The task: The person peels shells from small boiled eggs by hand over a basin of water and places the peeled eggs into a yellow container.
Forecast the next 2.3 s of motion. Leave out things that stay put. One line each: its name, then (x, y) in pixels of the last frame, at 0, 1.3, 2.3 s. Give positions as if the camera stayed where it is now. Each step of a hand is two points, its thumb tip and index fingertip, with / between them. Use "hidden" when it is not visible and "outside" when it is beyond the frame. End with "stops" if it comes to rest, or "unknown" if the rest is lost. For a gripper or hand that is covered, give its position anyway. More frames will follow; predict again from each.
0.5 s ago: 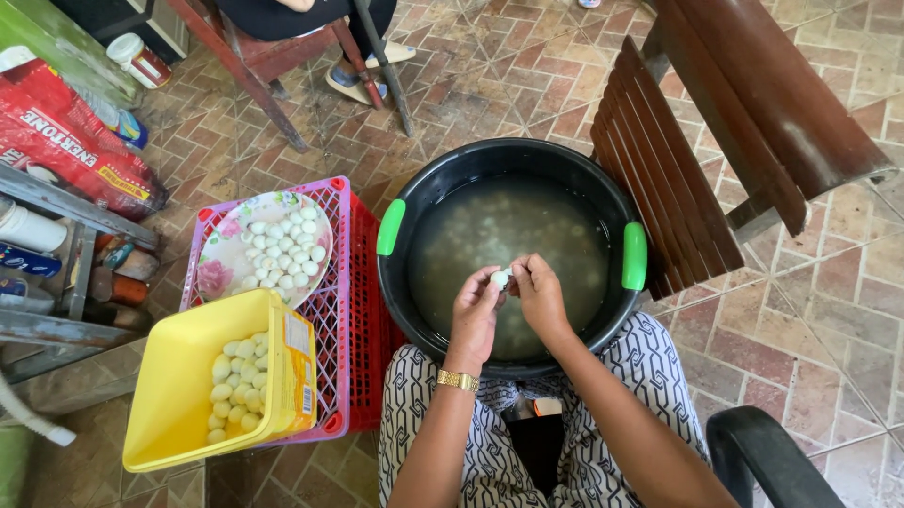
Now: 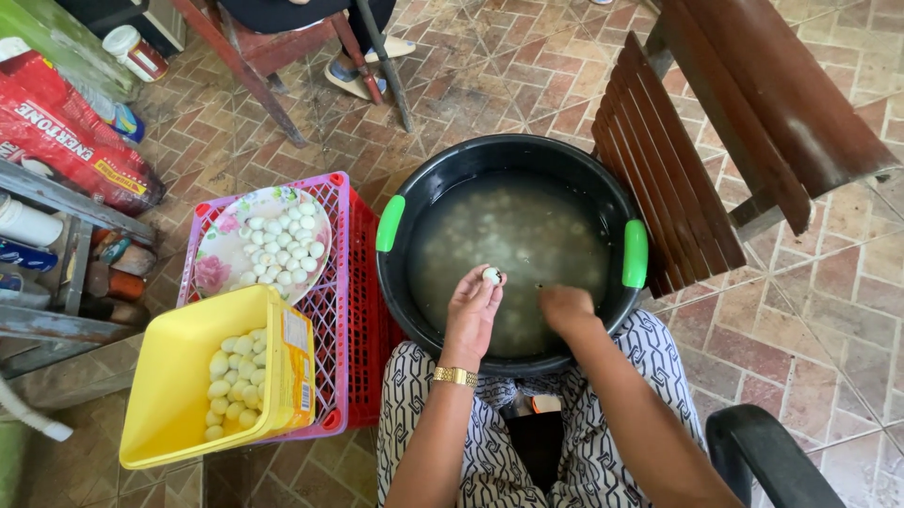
left hand: (490, 279)/(488, 264) (509, 285)/(498, 265) (486, 280)/(470, 258)
right hand: (547, 305)/(550, 305) (515, 268)/(517, 275) (544, 304)/(549, 287)

